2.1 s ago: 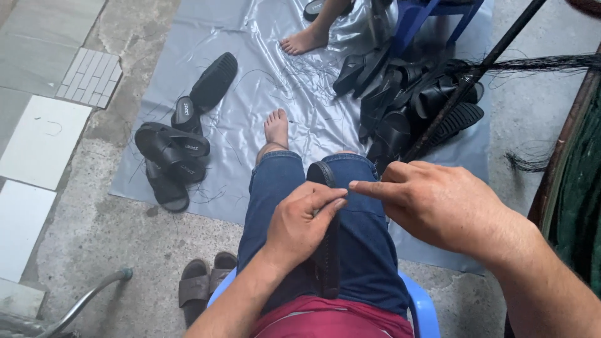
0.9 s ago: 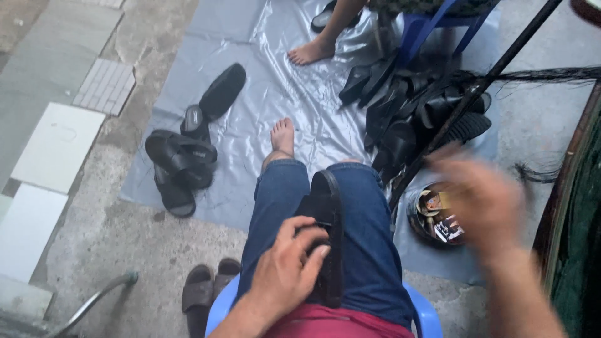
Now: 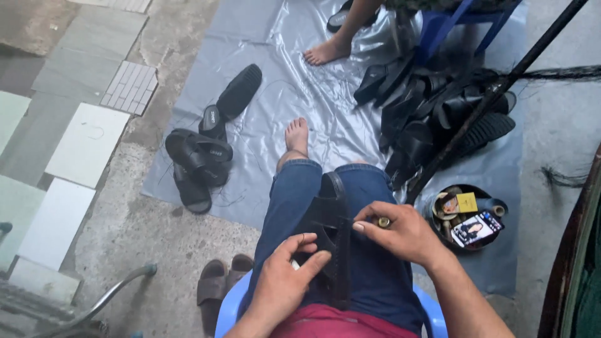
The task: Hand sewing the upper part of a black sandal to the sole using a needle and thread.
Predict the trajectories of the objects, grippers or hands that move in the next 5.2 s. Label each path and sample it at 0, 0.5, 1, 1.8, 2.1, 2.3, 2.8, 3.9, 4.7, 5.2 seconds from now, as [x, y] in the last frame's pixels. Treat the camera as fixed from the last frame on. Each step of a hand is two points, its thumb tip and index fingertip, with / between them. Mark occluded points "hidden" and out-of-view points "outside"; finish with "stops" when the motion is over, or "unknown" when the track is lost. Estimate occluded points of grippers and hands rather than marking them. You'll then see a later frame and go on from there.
black slide sandal: [326, 237] [328, 238] [330, 240] [363, 162] [360, 178] [348, 186] [348, 195] [333, 188] [355, 250] [329, 233]
sewing awl with brass collar: [382, 223] [380, 214] [387, 220] [404, 232] [383, 268] [372, 274] [365, 275] [351, 279] [373, 240] [381, 224]
left hand: [325, 256]/[316, 238] [317, 245]/[325, 234] [233, 270]/[247, 282] [302, 275]/[311, 252] [308, 264]/[291, 216] [320, 255]/[310, 218] [312, 241]/[318, 239] [290, 236]/[296, 262] [344, 266]/[335, 222] [324, 248]/[317, 229]
right hand: [356, 226]/[357, 224] [354, 217]/[354, 217] [331, 168]/[343, 163] [372, 216]/[376, 221] [349, 259]/[347, 255] [337, 265]/[337, 255] [324, 270]/[343, 260] [306, 282]/[332, 260] [370, 187]/[385, 223] [356, 223]/[353, 217]

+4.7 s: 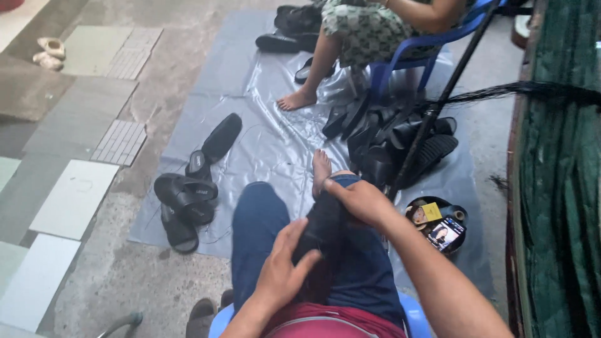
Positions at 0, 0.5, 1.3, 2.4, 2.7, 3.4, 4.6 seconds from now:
black slide sandal: [321, 242] [302, 237] [299, 239] [318, 236] [304, 235] [300, 234] [295, 223]
sewing awl with brass collar: [335, 232] [345, 224] [398, 232] hidden hidden [333, 202] [305, 204]
left hand: [316, 260]/[304, 224] [299, 249]/[292, 234] [307, 242]/[310, 246] unknown
right hand: [325, 188]/[342, 216] [324, 225]/[323, 223] [376, 229]/[374, 237] [317, 190]/[318, 173] [315, 204]/[315, 186] [314, 205]/[315, 207] [322, 205]/[304, 202]

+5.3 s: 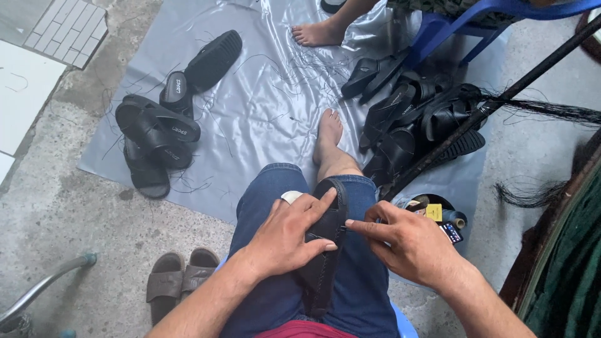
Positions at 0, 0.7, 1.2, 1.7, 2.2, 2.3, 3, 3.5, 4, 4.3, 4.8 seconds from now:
black slide sandal: [322, 239] [322, 242] [323, 243] [323, 244] [326, 245] [328, 245] [330, 243] [331, 243] [325, 242] [321, 246] [325, 252]
left hand: [333, 247]/[334, 191] [331, 251]/[337, 197] [332, 251]/[338, 197] [332, 250]/[339, 198] [336, 251]/[342, 199] [340, 251]/[345, 199] [343, 248]/[349, 198] [343, 243]/[348, 200] [325, 248]/[315, 205] [292, 271]/[295, 259] [324, 299]/[325, 301]
right hand: [370, 239]/[347, 223] [371, 243]/[347, 224] [371, 243]/[346, 225] [373, 243]/[347, 226] [371, 249]/[349, 225] [371, 248]/[353, 226] [371, 235]/[353, 225] [362, 237]/[356, 231] [355, 235]/[359, 229] [358, 236]/[351, 225] [363, 238]/[350, 230]

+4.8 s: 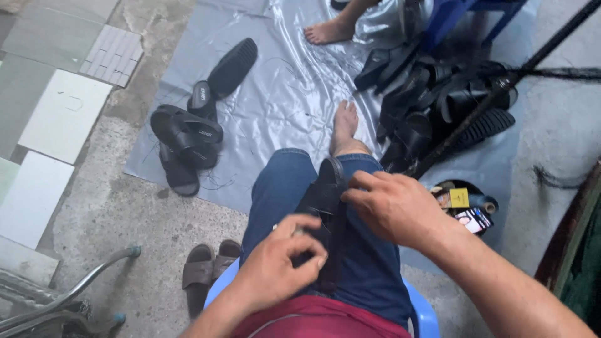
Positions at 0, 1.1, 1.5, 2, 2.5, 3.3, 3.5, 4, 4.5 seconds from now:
left hand: [320, 259]/[322, 261] [317, 227]/[300, 223] [319, 220]/[304, 217] [306, 240]/[298, 239] [291, 291]/[295, 290] [316, 231]/[302, 219] [317, 225]/[302, 215] [319, 219]/[306, 212] [321, 225]/[309, 221]
right hand: [359, 205]/[347, 199] [329, 199]/[329, 200] [332, 196]/[331, 199] [343, 205]/[344, 195] [346, 204]/[346, 195] [342, 199]/[341, 200] [339, 200]/[338, 201] [340, 200]/[337, 202] [336, 203]/[338, 202]

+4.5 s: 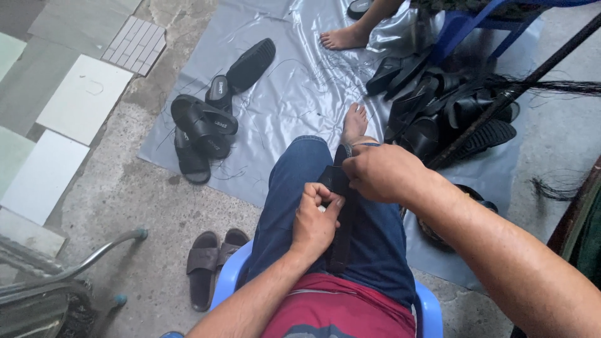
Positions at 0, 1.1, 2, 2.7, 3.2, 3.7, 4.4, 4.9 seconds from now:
sewing awl with brass collar: hidden hidden hidden [396, 231] [396, 229] [399, 231] [394, 222] [376, 188]
left hand: [338, 202]/[328, 198] [310, 225]/[304, 198] [350, 186]/[342, 186] [351, 185]/[343, 182] [352, 177]/[346, 166] [330, 162]/[330, 156] [218, 158]/[230, 145] [357, 208]/[355, 152]
right hand: [356, 179]/[357, 179] [362, 196]/[369, 189] [397, 218]/[375, 187] [382, 226]/[375, 214] [383, 222]/[378, 214] [385, 222]/[379, 215] [404, 222]/[383, 209] [393, 201]/[376, 188]

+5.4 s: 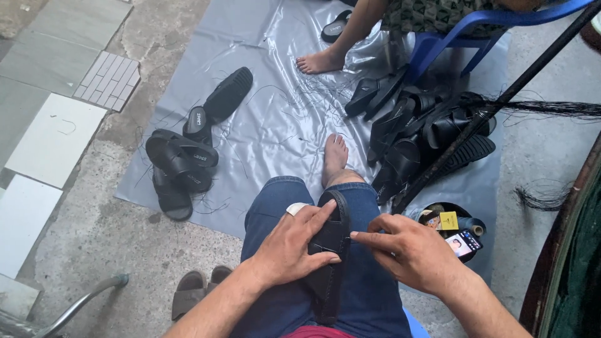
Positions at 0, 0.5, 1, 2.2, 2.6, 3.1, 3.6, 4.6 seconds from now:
black slide sandal: [327, 252] [330, 249] [329, 249] [382, 316] [379, 310] [379, 304] [384, 300] [325, 242]
left hand: [337, 260]/[333, 201] [344, 257]/[342, 199] [340, 260]/[335, 205] [419, 325]/[429, 327] [419, 320]/[427, 320] [420, 308]/[433, 310] [420, 307]/[436, 310] [334, 245]/[332, 227]
right hand: [372, 248]/[351, 236] [367, 250]/[353, 233] [354, 253]/[356, 247] outside/[428, 327] [424, 330]/[422, 318] [426, 337]/[423, 322] [434, 322]/[432, 309] [353, 240]/[357, 235]

